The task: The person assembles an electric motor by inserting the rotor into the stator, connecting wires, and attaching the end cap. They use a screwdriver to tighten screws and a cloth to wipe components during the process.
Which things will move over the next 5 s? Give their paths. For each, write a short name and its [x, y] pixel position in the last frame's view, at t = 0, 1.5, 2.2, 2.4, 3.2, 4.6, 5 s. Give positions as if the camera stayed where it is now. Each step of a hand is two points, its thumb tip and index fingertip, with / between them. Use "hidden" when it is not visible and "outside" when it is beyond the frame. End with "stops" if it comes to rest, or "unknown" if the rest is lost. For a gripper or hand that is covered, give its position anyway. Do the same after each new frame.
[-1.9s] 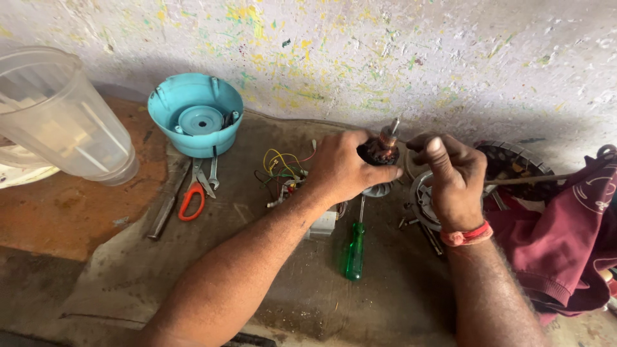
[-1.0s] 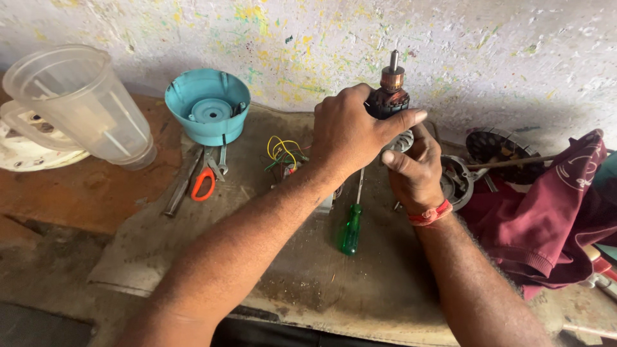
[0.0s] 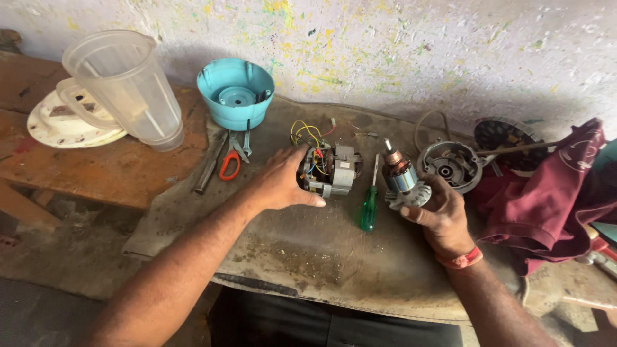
motor rotor with copper windings, shaft and fan: [402, 178] [400, 187] [400, 187] [400, 188] [395, 192] [392, 197] [391, 200]
grey motor stator with coloured wires: [341, 171] [338, 172] [351, 158] [361, 163] [377, 183] [382, 192] [382, 194]
left hand: [320, 204]/[305, 143] [328, 206]/[338, 137] [331, 183]/[360, 127] [334, 182]/[373, 131] [349, 196]/[384, 156] [354, 215]/[380, 168] [359, 222]/[418, 151]
right hand: [405, 211]/[413, 176] [406, 220]/[417, 186] [408, 220]/[418, 184] [409, 221]/[418, 184] [403, 225]/[411, 185] [382, 223]/[395, 169] [367, 225]/[388, 167]

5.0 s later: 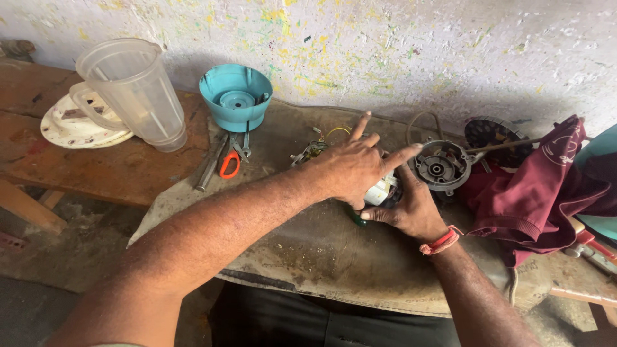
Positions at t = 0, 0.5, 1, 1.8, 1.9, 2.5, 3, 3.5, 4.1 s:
motor rotor with copper windings, shaft and fan: [388, 193] [376, 180] stops
U-shaped metal motor end bracket with brass brush holders: [309, 154] [309, 154] [311, 163] [309, 164] [315, 174] [327, 158] [343, 157] [358, 160] [363, 163]
left hand: [357, 215]/[412, 146] [324, 132]/[324, 109] [315, 198]/[301, 146] [297, 188]/[310, 155] [306, 198]/[316, 162] [335, 187]/[316, 139] [350, 197]/[331, 138] [357, 205]/[341, 143] [361, 209]/[342, 146]

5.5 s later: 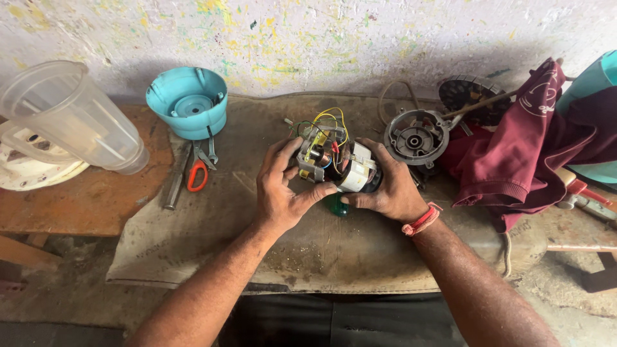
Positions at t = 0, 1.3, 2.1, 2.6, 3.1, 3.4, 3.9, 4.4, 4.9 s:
U-shaped metal motor end bracket with brass brush holders: [315, 152] [276, 148] [237, 151] stops
left hand: [332, 189]/[301, 138] [284, 178]/[271, 128] [258, 171]/[226, 132] [284, 165]/[287, 160] [284, 167]/[285, 166] [289, 168]/[290, 166] [294, 158]/[294, 147] [309, 147]/[306, 129] [310, 148]/[313, 123]

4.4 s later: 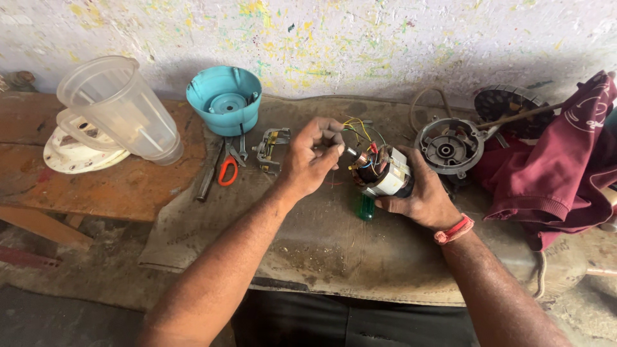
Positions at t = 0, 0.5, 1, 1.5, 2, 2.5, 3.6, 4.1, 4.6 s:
left hand: [342, 149]/[341, 132] [344, 151]/[349, 125] [331, 153]/[339, 142] [355, 197]/[347, 193] [359, 199]/[349, 190] [353, 200]/[341, 190] [346, 147]/[343, 149] [347, 150]/[346, 147] [349, 157]/[347, 152]

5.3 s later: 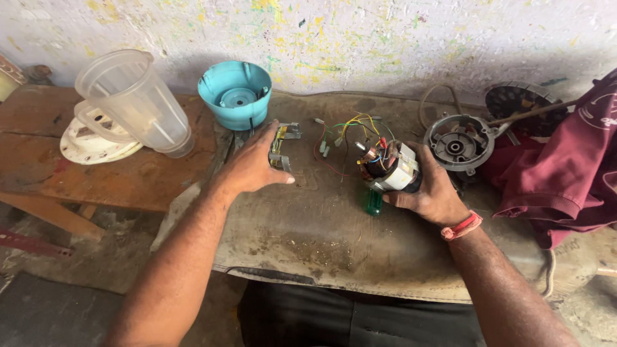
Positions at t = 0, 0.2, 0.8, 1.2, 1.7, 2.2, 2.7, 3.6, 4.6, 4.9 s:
U-shaped metal motor end bracket with brass brush holders: [280, 145] [280, 142] [316, 150] [337, 151] [361, 146] [364, 149] [367, 148] [367, 154] stops
left hand: [290, 181]/[273, 118] [288, 175]/[273, 118] [318, 191]/[315, 121] [330, 190]/[336, 121] [350, 180]/[361, 113] [358, 187]/[368, 116] [360, 188]/[368, 117] [359, 189]/[372, 120] [368, 193]/[372, 123] [367, 194]/[373, 119]

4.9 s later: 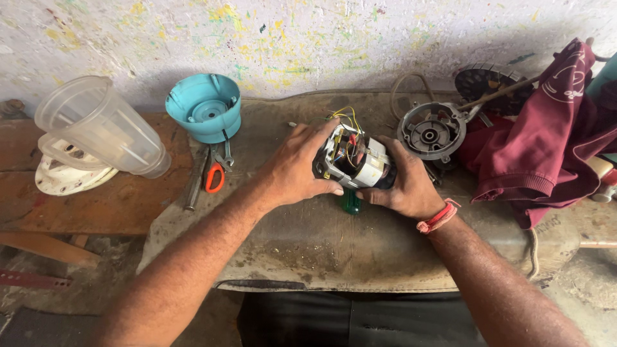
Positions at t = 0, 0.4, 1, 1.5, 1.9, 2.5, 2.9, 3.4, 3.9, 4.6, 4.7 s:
motor rotor with copper windings, shaft and fan: [362, 162] [355, 162] [344, 167] [341, 166] [339, 165] [341, 176] [316, 160] [301, 149] [283, 137] [276, 134] [277, 134]
grey motor stator with coloured wires: [366, 163] [356, 162] [332, 165] [329, 166] [327, 165] [330, 173] [308, 168] [303, 160] [286, 149] [291, 142] [292, 142]
U-shaped metal motor end bracket with brass brush holders: [336, 153] [326, 152] [303, 166] [299, 166] [298, 168] [303, 177] [303, 178] [308, 175] [294, 168] [307, 161] [306, 161]
left hand: [340, 194]/[336, 118] [335, 193]/[324, 122] [319, 197]/[306, 134] [320, 198]/[304, 137] [320, 197]/[301, 135] [321, 202]/[297, 141] [323, 195]/[301, 147] [291, 173]/[262, 156] [306, 160]/[283, 122] [282, 161]/[276, 114] [280, 161]/[273, 113]
right hand: [360, 199]/[372, 140] [367, 202]/[375, 129] [353, 199]/[369, 146] [352, 194]/[360, 145] [346, 203]/[360, 136] [339, 199]/[339, 148] [324, 171]/[311, 132] [323, 160]/[292, 128] [265, 124]/[279, 88] [335, 143]/[330, 141] [334, 151]/[331, 148]

